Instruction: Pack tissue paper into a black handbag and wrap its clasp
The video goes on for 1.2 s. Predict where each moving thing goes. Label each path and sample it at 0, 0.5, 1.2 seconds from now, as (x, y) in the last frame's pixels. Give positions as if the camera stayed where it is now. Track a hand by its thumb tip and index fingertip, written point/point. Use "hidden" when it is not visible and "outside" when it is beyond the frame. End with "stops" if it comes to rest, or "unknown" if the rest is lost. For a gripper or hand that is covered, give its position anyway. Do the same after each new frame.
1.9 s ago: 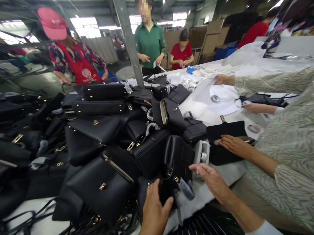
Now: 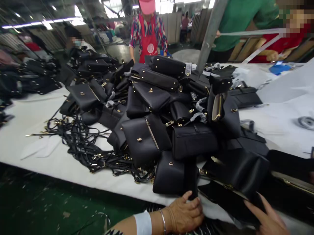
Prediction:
left hand: (197, 223)/(203, 216) (193, 210)/(196, 204) (181, 200)/(191, 197)

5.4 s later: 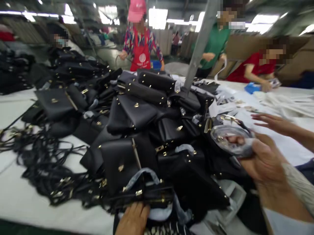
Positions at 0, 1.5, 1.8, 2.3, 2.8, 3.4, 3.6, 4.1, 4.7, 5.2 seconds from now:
black handbag with gold clasp and wrapped handle: (145, 208) (140, 232) (140, 230) (141, 232) (139, 232) (138, 227) (137, 233) (137, 232) (141, 228) (140, 228)
coiled strap wrapped in tissue: (231, 138) (161, 200) (170, 193) (174, 199) (144, 223) (141, 206) (143, 220) (136, 229) (136, 221) (138, 223)
left hand: (145, 226)/(148, 212) outside/(141, 232) outside/(140, 223) outside/(140, 231) outside/(141, 233) outside/(142, 229) outside/(144, 229) outside outside outside
right hand: (244, 144)/(232, 145) (164, 192)/(165, 193) (173, 187)/(171, 184) (178, 198)/(176, 190) (152, 219)/(146, 216) (148, 209)/(146, 204) (151, 233)/(143, 217) (156, 231)/(143, 227) (151, 215)/(144, 209) (141, 227)/(147, 226)

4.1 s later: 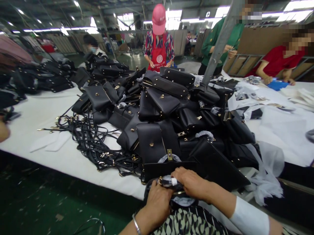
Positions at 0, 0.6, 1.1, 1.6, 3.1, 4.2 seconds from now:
black handbag with gold clasp and wrapped handle: (168, 187) (171, 185) (170, 185) (170, 184) (169, 176) (170, 184)
left hand: (169, 205)/(175, 194) (168, 207)/(174, 192) (169, 206)/(175, 195) (170, 204)/(174, 192) (169, 189)/(169, 185) (165, 173)/(159, 174)
right hand: (184, 185)/(174, 182) (178, 178)/(171, 175) (171, 183)/(175, 186) (170, 184)/(164, 181) (165, 176)/(162, 178) (176, 174)/(175, 171)

